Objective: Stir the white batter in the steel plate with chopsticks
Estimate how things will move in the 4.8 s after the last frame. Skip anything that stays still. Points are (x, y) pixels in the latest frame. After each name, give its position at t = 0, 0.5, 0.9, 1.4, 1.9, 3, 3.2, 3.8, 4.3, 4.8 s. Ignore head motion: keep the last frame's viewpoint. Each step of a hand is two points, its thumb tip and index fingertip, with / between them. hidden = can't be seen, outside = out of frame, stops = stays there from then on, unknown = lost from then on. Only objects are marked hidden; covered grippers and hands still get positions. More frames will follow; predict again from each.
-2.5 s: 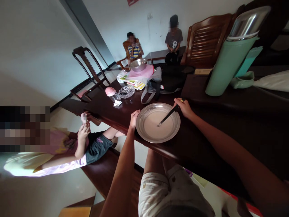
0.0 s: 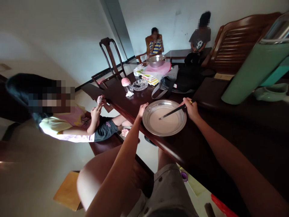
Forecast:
pair of black chopsticks: (174, 112) (175, 111) (174, 112) (177, 108) (177, 113) (179, 109) (178, 115) (180, 111) (176, 116) (181, 113)
right hand: (183, 97)/(182, 105) (186, 96)/(184, 105) (183, 96)/(183, 104) (187, 95)/(185, 103) (186, 99)/(186, 107) (186, 102)/(185, 109) (188, 102)/(186, 110) (190, 103)/(187, 112) (186, 107)/(186, 114) (191, 103)/(189, 112)

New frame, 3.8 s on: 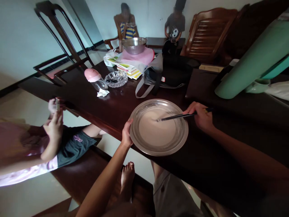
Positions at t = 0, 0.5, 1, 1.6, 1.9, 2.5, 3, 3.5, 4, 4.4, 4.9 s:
pair of black chopsticks: (181, 116) (176, 123) (181, 119) (178, 118) (179, 117) (181, 116) (178, 124) (185, 118) (176, 122) (181, 116) (182, 124)
left hand: (134, 119)/(134, 122) (134, 120)/(137, 120) (134, 119)/(137, 120) (133, 120)/(137, 120) (134, 119)/(138, 117) (134, 119)/(137, 118) (134, 119)/(137, 119) (134, 119)/(138, 119) (134, 119)/(137, 118) stops
right hand: (194, 106)/(189, 116) (189, 110)/(188, 119) (195, 106)/(192, 117) (192, 108)/(189, 117) (192, 106)/(190, 116) (194, 105)/(189, 115) (190, 107)/(188, 117) (198, 104)/(193, 115) (187, 109)/(185, 118) (191, 105)/(188, 115) (191, 106)/(190, 116)

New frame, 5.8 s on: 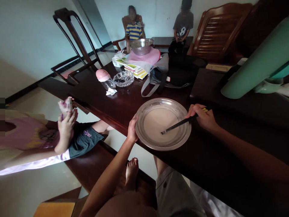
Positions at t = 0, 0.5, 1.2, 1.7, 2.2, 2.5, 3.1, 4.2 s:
pair of black chopsticks: (182, 122) (185, 115) (187, 119) (180, 117) (184, 121) (185, 120) (185, 118) (181, 118)

